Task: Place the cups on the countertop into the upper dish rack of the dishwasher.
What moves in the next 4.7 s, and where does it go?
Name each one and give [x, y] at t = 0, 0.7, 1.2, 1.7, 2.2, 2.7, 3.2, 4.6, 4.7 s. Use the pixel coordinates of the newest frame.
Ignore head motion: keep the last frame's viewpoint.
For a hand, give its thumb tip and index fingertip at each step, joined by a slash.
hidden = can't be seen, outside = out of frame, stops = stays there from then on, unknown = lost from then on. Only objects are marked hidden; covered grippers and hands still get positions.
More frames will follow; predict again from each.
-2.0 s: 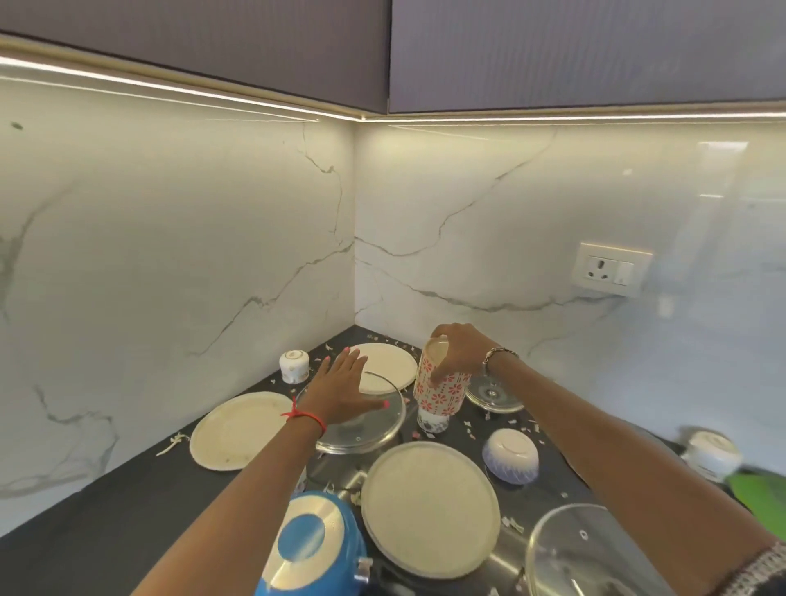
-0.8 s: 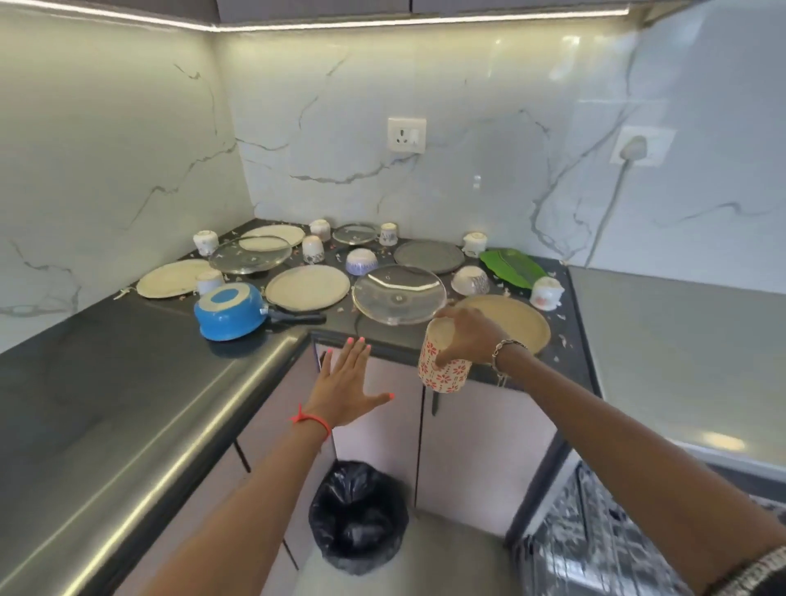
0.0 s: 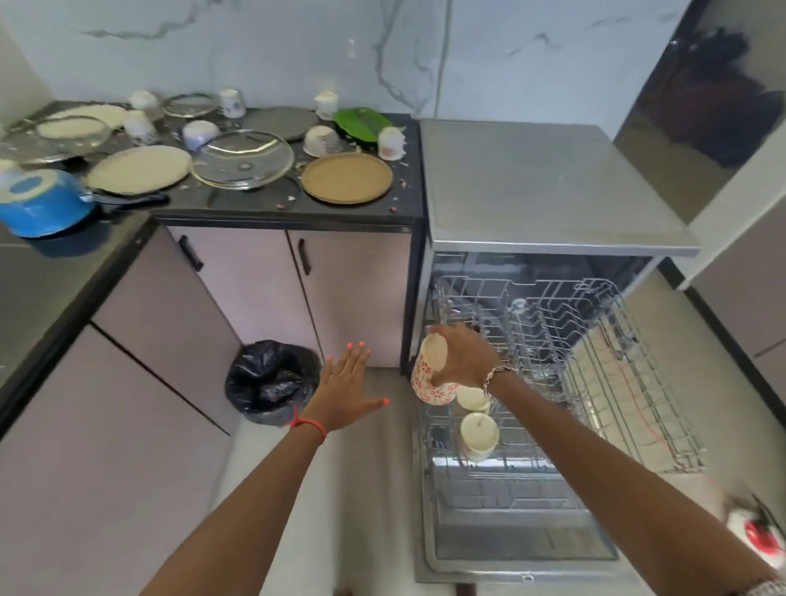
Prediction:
red floral mug: [434, 371] [495, 347] [471, 346] [466, 354] [465, 360] [463, 357] stops
left hand: [395, 405]/[367, 345] [476, 389]/[448, 353] [461, 387]/[442, 352] [459, 384]/[443, 355] [455, 391]/[443, 353] [443, 366]/[419, 339] [353, 360]/[329, 329] [330, 184]/[317, 159] [332, 174]/[319, 150]
right hand: [430, 386]/[429, 333] [477, 347]/[507, 321] [455, 342]/[492, 331] [449, 347]/[486, 346] [466, 353]/[478, 356] [449, 335]/[451, 322] [376, 345]/[379, 327] [370, 156]/[372, 153] [370, 147]/[372, 144]

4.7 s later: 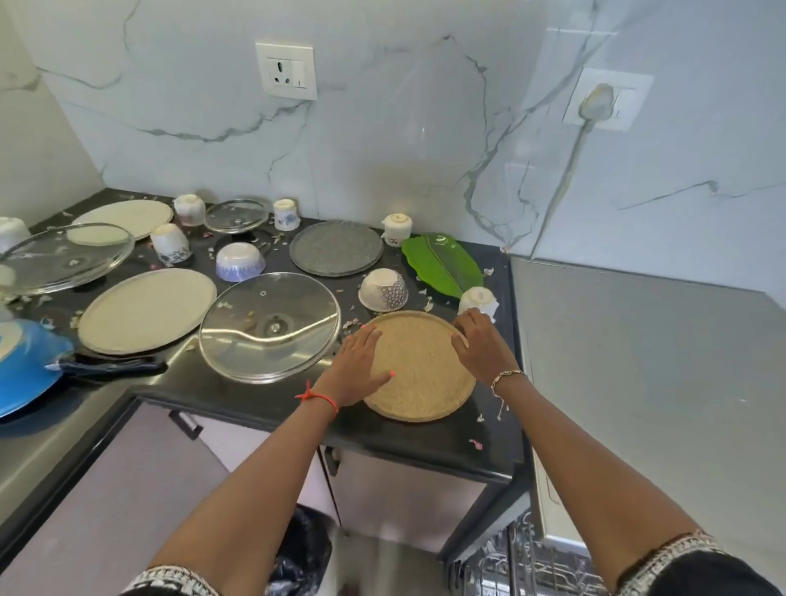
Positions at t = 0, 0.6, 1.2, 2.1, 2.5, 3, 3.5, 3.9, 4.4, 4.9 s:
small white teacup with handle: [397, 229] [397, 229] [392, 228] [398, 223] [421, 254] [423, 379] outside outside outside outside
left hand: [393, 369]/[379, 325] [351, 286]/[352, 267] [332, 299]/[356, 278] [344, 285]/[355, 270] [368, 293]/[365, 258] [378, 430]/[371, 370] outside outside outside outside
right hand: [455, 336]/[457, 327] [414, 245]/[417, 236] [385, 227]/[392, 206] [391, 228]/[402, 205] [414, 264]/[416, 229] [423, 404]/[417, 354] outside outside outside outside

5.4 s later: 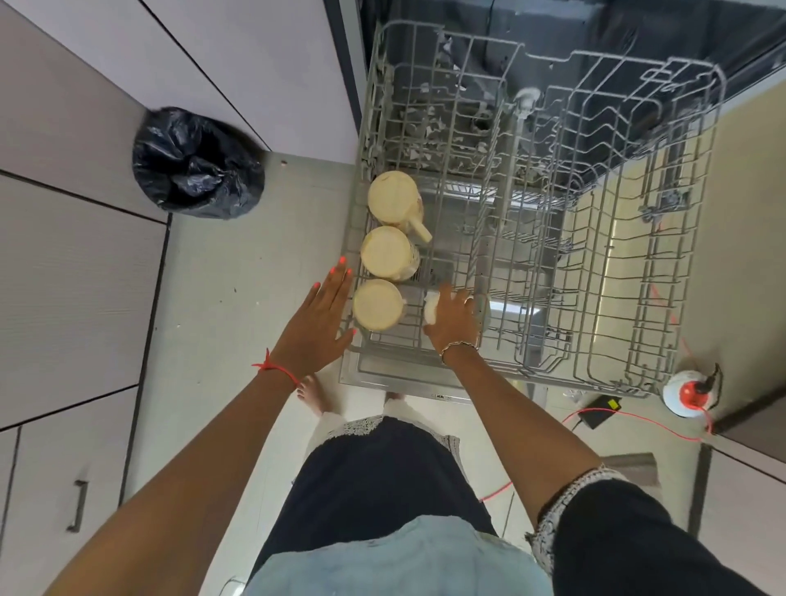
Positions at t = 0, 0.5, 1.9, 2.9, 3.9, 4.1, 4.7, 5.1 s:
left hand: [354, 326]/[347, 271] [355, 325]/[348, 271] [87, 182]/[66, 107] outside outside outside outside outside
right hand: [425, 326]/[448, 282] [433, 342]/[453, 289] [215, 182]/[233, 166] outside outside outside outside outside

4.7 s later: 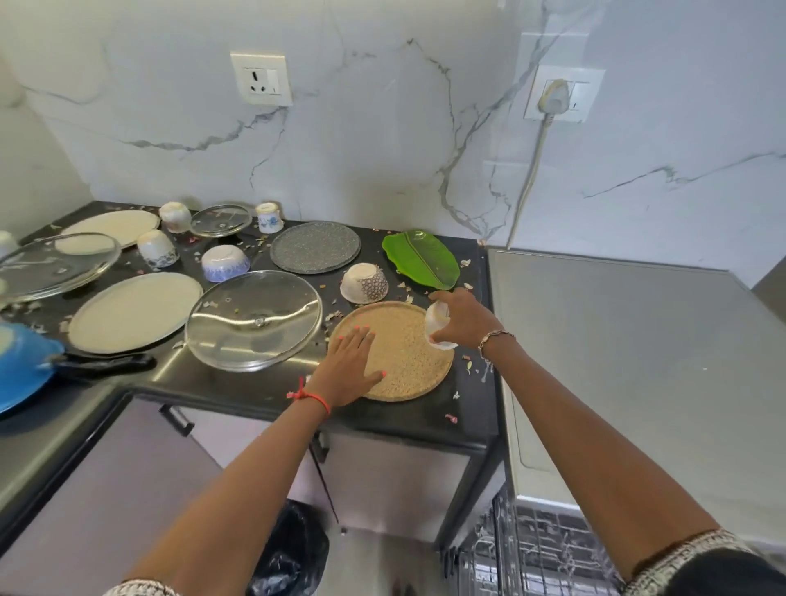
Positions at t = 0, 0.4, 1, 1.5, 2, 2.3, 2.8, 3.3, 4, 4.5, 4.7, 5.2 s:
white teacup with pink flowers: [441, 324] [424, 492] outside outside outside outside outside outside hidden hidden hidden hidden
left hand: [385, 367]/[371, 327] [347, 552]/[329, 473] outside outside outside outside outside outside outside outside outside [136, 550]/[122, 493]
right hand: [431, 340]/[431, 297] [409, 520]/[413, 452] outside outside outside outside outside outside outside outside outside [190, 496]/[202, 483]

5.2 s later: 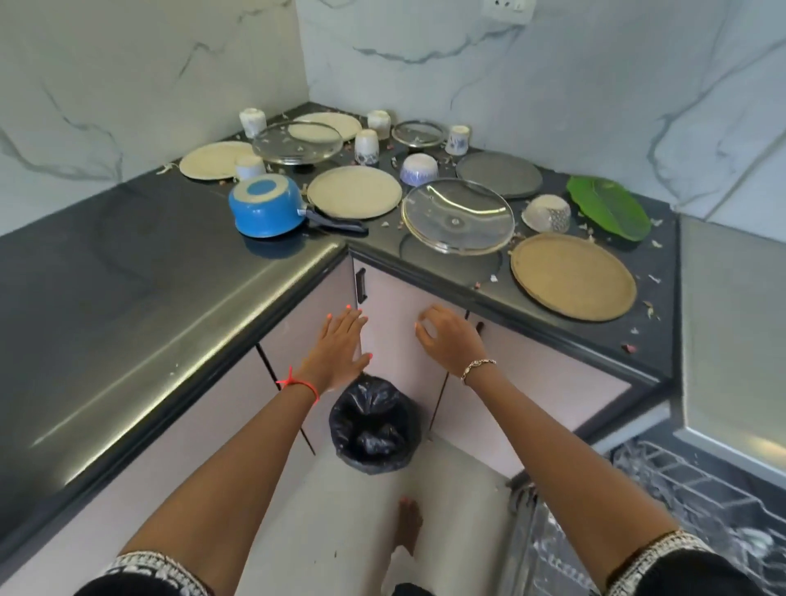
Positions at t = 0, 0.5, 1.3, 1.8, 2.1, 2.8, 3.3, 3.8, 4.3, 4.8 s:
white cup with dark floral pattern: [366, 146] [366, 146] [358, 136] [363, 151] [366, 147] [394, 130] [426, 166] [473, 355] [559, 556] outside
white cup with red patterned rim: [249, 168] [249, 168] [254, 163] [253, 175] [253, 174] [306, 148] [346, 200] [380, 366] [454, 535] outside
left hand: [370, 347]/[363, 308] [362, 235]/[352, 206] [265, 170]/[253, 146] [256, 177]/[256, 157] [256, 177]/[258, 159] [319, 148]/[308, 126] [359, 202]/[348, 172] [396, 375]/[389, 326] [469, 562]/[467, 501] outside
right hand: [420, 321]/[422, 319] [408, 191]/[408, 196] [350, 140]/[356, 129] [357, 151]/[355, 133] [365, 144]/[359, 131] [389, 138]/[388, 112] [426, 180]/[420, 147] [472, 377]/[468, 327] [559, 583]/[553, 512] outside

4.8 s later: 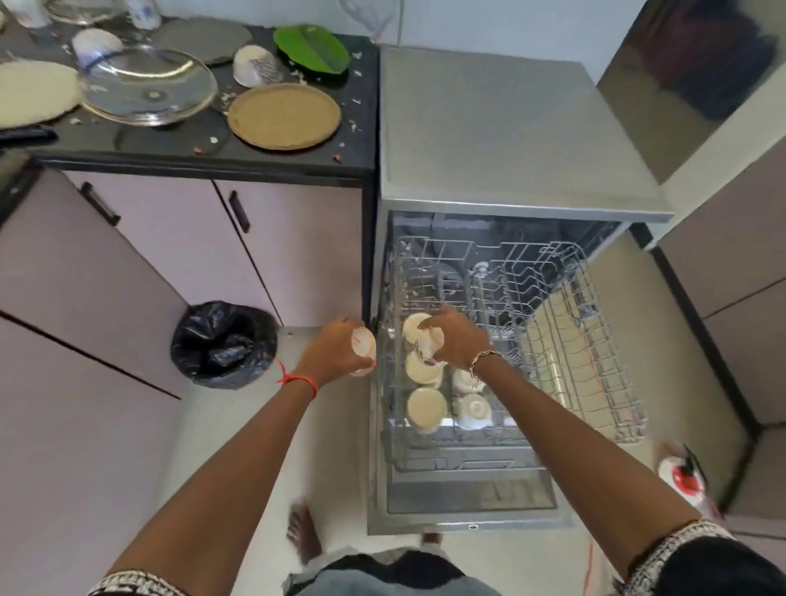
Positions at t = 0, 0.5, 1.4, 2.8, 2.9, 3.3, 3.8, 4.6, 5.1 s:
white cup with dark floral pattern: [430, 344] [487, 338] [464, 345] hidden hidden [468, 346] stops
white cup with red patterned rim: [362, 350] [416, 332] [401, 322] [436, 319] [445, 316] [470, 313] [459, 321] stops
left hand: [375, 361]/[363, 327] [431, 346]/[408, 316] [417, 332]/[393, 307] [455, 329]/[421, 289] [457, 329]/[422, 289] [407, 355]/[396, 323] [393, 366]/[396, 326] stops
right hand: [433, 358]/[419, 326] [494, 349]/[476, 325] [476, 354]/[453, 337] [437, 341]/[426, 303] [442, 337]/[439, 302] [468, 328]/[475, 297] [460, 335]/[463, 305] [456, 334]/[462, 312] [459, 337]/[463, 315]

